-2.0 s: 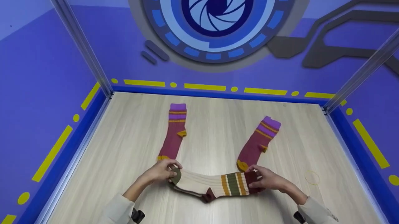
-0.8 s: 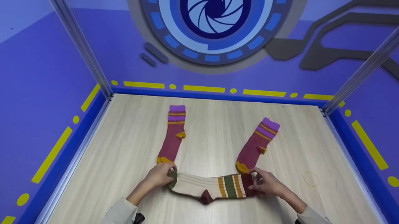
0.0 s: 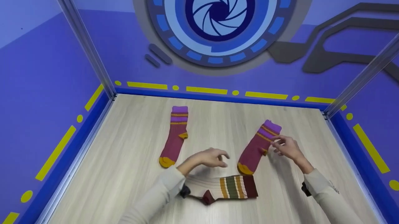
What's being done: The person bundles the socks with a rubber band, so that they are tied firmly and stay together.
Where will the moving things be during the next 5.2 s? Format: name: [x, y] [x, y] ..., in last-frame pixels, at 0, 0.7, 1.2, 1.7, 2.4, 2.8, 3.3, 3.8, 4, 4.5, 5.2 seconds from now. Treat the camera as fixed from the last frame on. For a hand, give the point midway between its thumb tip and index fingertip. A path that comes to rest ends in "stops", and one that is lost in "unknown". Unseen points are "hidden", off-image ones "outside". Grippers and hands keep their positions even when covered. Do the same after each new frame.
maroon sock with purple cuff: [257, 147] [258, 147] [246, 154] [242, 153] [242, 157] [242, 159] [242, 159] [236, 149] [233, 151] [225, 166] [213, 188]
left hand: [230, 164] [239, 169] [218, 159] [214, 154] [211, 152] [212, 154] [213, 152] [205, 143] [200, 141] [191, 147] [176, 174]
right hand: [273, 144] [271, 146] [266, 159] [272, 148] [275, 158] [275, 162] [276, 160] [273, 151] [270, 153] [264, 167] [252, 183]

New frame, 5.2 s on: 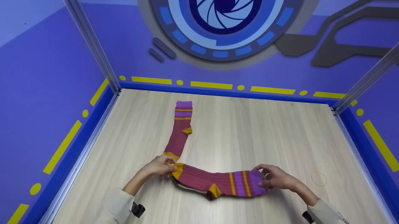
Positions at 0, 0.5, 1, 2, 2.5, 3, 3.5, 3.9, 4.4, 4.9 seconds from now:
maroon sock with purple cuff: [180, 131] [180, 131] [180, 131] [179, 131] [187, 137] [196, 151] [198, 151] [197, 158] [200, 157] [208, 148]
left hand: [180, 170] [175, 175] [173, 170] [175, 161] [171, 158] [170, 153] [168, 147] [171, 150] [171, 150] [174, 145]
right hand: [257, 179] [256, 179] [248, 160] [192, 135] [200, 144] [207, 160] [219, 133] [218, 137] [230, 146] [246, 146]

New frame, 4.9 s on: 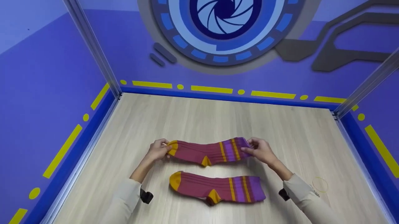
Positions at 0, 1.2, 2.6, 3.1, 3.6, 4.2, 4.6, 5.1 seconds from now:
maroon sock with purple cuff: [208, 153] [219, 163] [217, 187] [218, 173] [220, 164] stops
left hand: [174, 149] [180, 157] [178, 181] [183, 165] [187, 152] [217, 162] [217, 162] [226, 159]
right hand: [246, 151] [265, 163] [258, 185] [259, 173] [259, 160] [252, 162] stops

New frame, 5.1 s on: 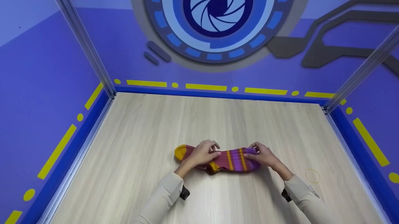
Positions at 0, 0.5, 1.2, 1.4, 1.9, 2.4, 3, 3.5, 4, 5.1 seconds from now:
yellow rubber band: [312, 175] [312, 175] [312, 175] [312, 175] [312, 175] [312, 176] [307, 173] [302, 168] [301, 182] [279, 144]
left hand: [222, 154] [240, 154] [237, 155] [237, 155] [237, 156] [238, 156] stops
right hand: [249, 155] [242, 147] [273, 143] [293, 147] [316, 170] [316, 174] [313, 170] [306, 168] [303, 180] [276, 144]

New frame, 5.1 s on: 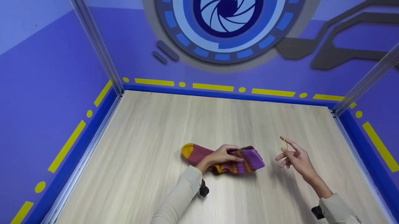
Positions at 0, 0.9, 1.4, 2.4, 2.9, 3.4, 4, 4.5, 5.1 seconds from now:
yellow rubber band: [286, 146] [255, 153] [251, 154] [250, 158] [245, 160] [243, 162] [237, 160] [236, 161] [238, 164]
left hand: [245, 159] [248, 160] [247, 161] [250, 158] [245, 161] [240, 157] [238, 155] [239, 156] [239, 161]
right hand: [283, 146] [255, 154] [251, 158] [251, 162] [247, 162] [251, 172] [242, 170] [254, 160] [254, 156]

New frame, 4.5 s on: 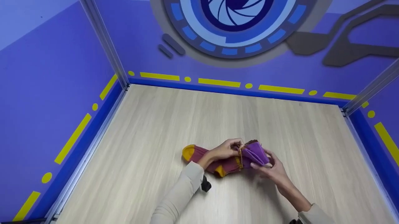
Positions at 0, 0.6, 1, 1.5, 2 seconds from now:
yellow rubber band: [241, 159] [242, 162] [246, 163] [246, 163] [251, 163]
left hand: [244, 154] [244, 159] [240, 156] [210, 150] [207, 157]
right hand: [259, 159] [259, 154] [265, 156] [277, 156] [267, 163]

